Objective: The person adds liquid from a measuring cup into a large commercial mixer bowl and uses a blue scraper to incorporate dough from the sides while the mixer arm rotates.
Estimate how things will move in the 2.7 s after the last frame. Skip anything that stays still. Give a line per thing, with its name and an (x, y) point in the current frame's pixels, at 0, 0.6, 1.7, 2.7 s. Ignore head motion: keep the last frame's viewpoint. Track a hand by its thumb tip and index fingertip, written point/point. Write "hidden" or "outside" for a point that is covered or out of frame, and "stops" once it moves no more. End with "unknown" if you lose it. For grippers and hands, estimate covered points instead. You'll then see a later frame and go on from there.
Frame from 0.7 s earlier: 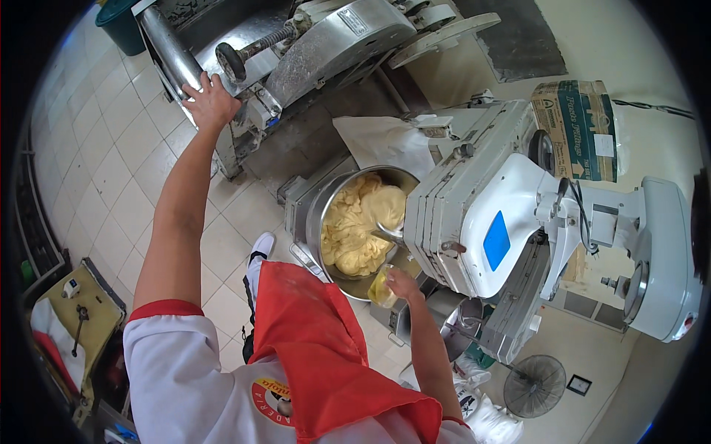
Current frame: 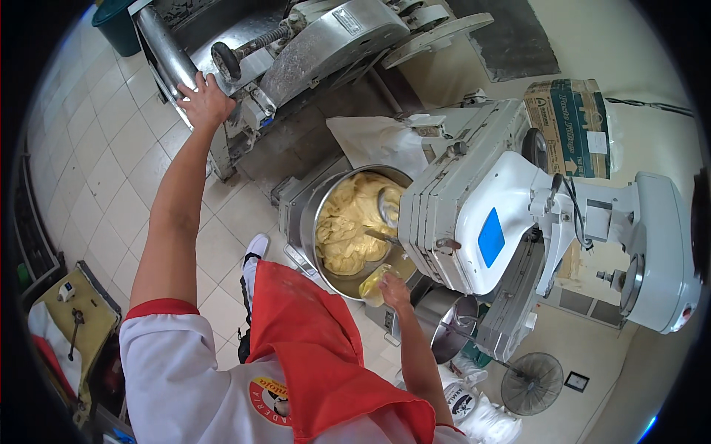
clear measuring cup with yellow liquid: (374, 285) (373, 268) (376, 280) (385, 287)
right hand: (380, 282)/(386, 278) (380, 264)/(387, 261) (381, 280)/(384, 280) (387, 276)/(389, 274)

